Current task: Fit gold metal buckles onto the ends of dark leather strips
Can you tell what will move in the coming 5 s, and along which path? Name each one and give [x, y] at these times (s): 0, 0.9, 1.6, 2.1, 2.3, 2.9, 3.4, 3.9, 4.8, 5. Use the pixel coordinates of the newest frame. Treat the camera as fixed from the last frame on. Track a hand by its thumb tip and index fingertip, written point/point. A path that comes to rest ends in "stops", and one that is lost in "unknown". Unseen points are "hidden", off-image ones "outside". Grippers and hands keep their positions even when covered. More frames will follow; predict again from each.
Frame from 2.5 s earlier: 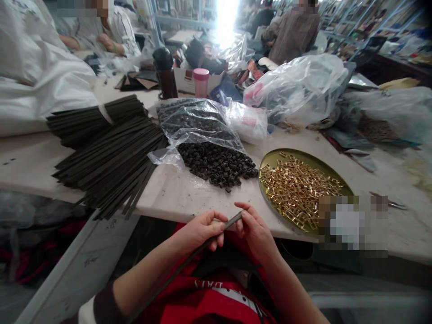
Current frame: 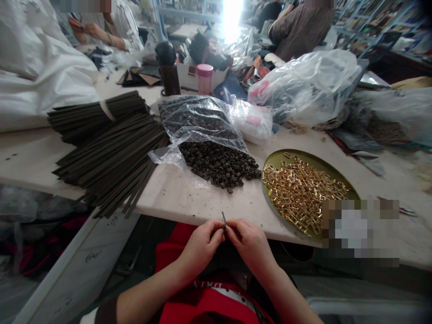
dark leather strip: [223, 229] [218, 206] [231, 206] [219, 205] [221, 204] [223, 208] [229, 212] [226, 214] [238, 207] [243, 204]
small dark leather loop: hidden hidden hidden [229, 192] [232, 198] [234, 204] [241, 205] [234, 210] hidden hidden
left hand: [223, 230]/[227, 231] [217, 212]/[213, 215] [231, 211]/[223, 217] [217, 211]/[211, 217] [218, 210]/[214, 217] [218, 211]/[219, 219] [224, 218]/[228, 218] [223, 217]/[224, 223] [234, 214]/[237, 214] [239, 210]/[239, 220]
right hand: [229, 227]/[225, 229] [241, 209]/[237, 209] [274, 190]/[274, 190] [232, 194]/[229, 196] [233, 198]/[232, 201] [233, 206]/[234, 204] [238, 207]/[243, 209] [234, 212]/[238, 215] [245, 212]/[241, 212] [279, 193]/[277, 194]

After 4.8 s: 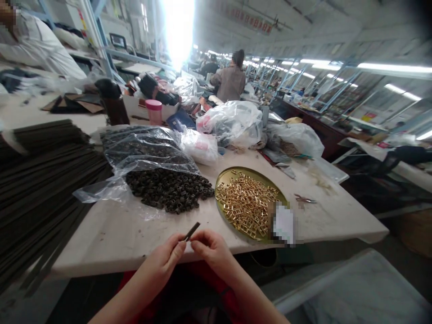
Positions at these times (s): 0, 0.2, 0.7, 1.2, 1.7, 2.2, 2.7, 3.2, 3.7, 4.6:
dark leather strip: [190, 233] [194, 229] [192, 222] [169, 237] [171, 233] [173, 232] [173, 235] [178, 234] [179, 248] [184, 241]
gold metal buckle: hidden [229, 207] [212, 212] [183, 241] [184, 240] [181, 244] [178, 247] [185, 243] [190, 241] [176, 255]
left hand: [185, 243]/[191, 241] [190, 237]/[192, 247] [190, 232]/[193, 241] [179, 245]/[180, 251] [181, 240]/[183, 248] [178, 238]/[180, 246] [175, 241]/[174, 252] [172, 244]/[177, 255] [172, 255]/[180, 261] [177, 253]/[181, 262]
right hand: [197, 237]/[195, 237] [229, 208]/[229, 210] [218, 214]/[217, 215] [183, 251]/[180, 244] [187, 236]/[182, 247] [183, 241]/[184, 248] [188, 238]/[180, 243] [187, 244]/[187, 235] [189, 244]/[186, 233] [178, 253]/[176, 243]

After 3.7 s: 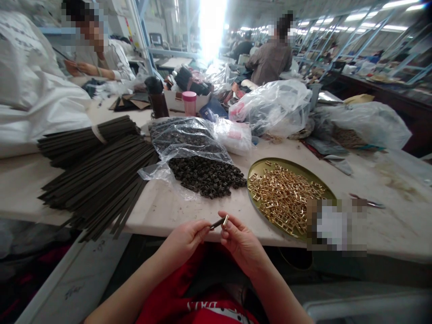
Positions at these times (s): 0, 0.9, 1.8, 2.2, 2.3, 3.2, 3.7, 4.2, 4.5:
dark leather strip: [215, 225] [220, 220] [222, 228] [209, 232] [208, 231] [230, 261] [233, 264] [231, 267] [213, 245]
gold metal buckle: [225, 221] [214, 230] [217, 232] [215, 228] [215, 227] [222, 243] [223, 246] [220, 246] [220, 242]
left hand: [210, 230]/[216, 236] [215, 228]/[218, 236] [220, 238]/[218, 238] [218, 233]/[215, 236] [218, 235]/[215, 238] [224, 249]/[219, 256] [228, 257]/[219, 252] [220, 252]/[219, 252] [224, 250]/[219, 245]
right hand: [226, 223]/[221, 214] [216, 229]/[212, 221] [222, 228]/[223, 231] [231, 241]/[214, 226] [236, 236]/[215, 230] [223, 247]/[228, 253] [225, 244]/[229, 252] [221, 246]/[227, 254] [221, 244]/[223, 241]

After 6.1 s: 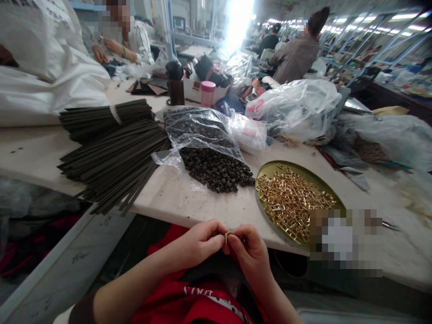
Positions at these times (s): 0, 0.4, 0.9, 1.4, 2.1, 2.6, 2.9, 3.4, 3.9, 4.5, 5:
dark leather strip: [233, 238] [235, 239] [221, 234] [221, 228] [229, 237] [222, 228] [220, 216] [222, 206] [223, 212] [220, 212] [220, 217]
gold metal buckle: [227, 238] [228, 239] [229, 236] [229, 226] [234, 229] [228, 226] [227, 214] hidden hidden hidden hidden
small dark leather loop: hidden hidden hidden hidden hidden hidden hidden [235, 189] [234, 208] [227, 210] [224, 216]
left hand: [226, 239]/[229, 248] [228, 241]/[230, 242] [227, 240]/[226, 237] [228, 230]/[228, 229] [235, 243]/[235, 242] [227, 229]/[229, 219] [226, 220]/[232, 210] [223, 206]/[226, 206] [227, 211]/[229, 216] [225, 212]/[227, 215] [223, 217]/[223, 226]
right hand: [231, 237]/[233, 239] [232, 240]/[234, 240] [234, 237]/[231, 225] [231, 236]/[231, 230] [241, 231]/[232, 230] [236, 225]/[229, 219] [229, 213]/[230, 205] [235, 191]/[235, 192] [239, 210]/[236, 203] [230, 214]/[225, 205] [229, 217]/[223, 215]

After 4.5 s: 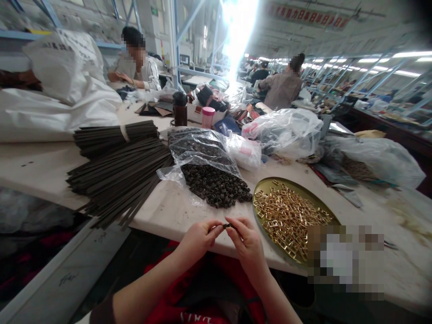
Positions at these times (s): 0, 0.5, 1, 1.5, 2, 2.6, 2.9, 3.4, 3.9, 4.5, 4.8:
dark leather strip: [220, 227] [220, 232] [221, 234] [220, 240] [213, 246] [215, 249] [215, 251] [220, 247] [219, 246] [217, 250] [216, 251]
gold metal buckle: hidden hidden hidden [223, 233] [220, 239] [226, 245] [227, 249] [232, 247] [230, 250] [228, 252] [228, 254]
small dark leather loop: [226, 225] [224, 231] [223, 234] [221, 240] hidden hidden hidden hidden hidden [222, 252] [221, 252]
left hand: [224, 227]/[227, 231] [223, 233]/[223, 242] [220, 234]/[226, 236] [220, 237]/[222, 232] [213, 256]/[224, 226] [217, 254]/[221, 225] [217, 257]/[221, 229] [218, 256]/[220, 238] [222, 248]/[222, 248] [219, 255]/[217, 250] [217, 256]/[217, 252]
right hand: [229, 228]/[225, 220] [228, 232]/[223, 230] [226, 235]/[226, 228] [225, 238]/[225, 229] [218, 245]/[216, 238] [221, 250]/[221, 237] [222, 255]/[217, 247] [223, 245]/[222, 246] [224, 239]/[220, 240] [222, 254]/[223, 249] [220, 255]/[219, 250]

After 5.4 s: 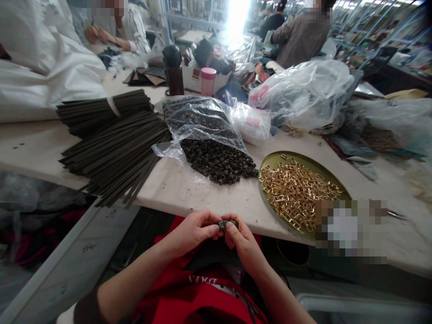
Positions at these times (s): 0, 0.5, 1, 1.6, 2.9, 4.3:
dark leather strip: [226, 226] [228, 231] [236, 277] [241, 291] [255, 297] [242, 295]
gold metal buckle: [235, 224] [239, 228] [233, 231] [228, 242] [233, 246] [224, 244]
small dark leather loop: [222, 225] [223, 231] [223, 230] hidden [228, 246] [218, 245]
left hand: [221, 230]/[221, 228] [225, 231]/[222, 231] [224, 236]/[218, 251] [224, 243]/[222, 246] [224, 249]/[228, 252] [213, 248]/[215, 239]
right hand: [227, 222]/[224, 221] [228, 227]/[228, 229] [226, 232]/[217, 221] [221, 243]/[216, 221] [236, 251]/[235, 246] [223, 247]/[225, 243]

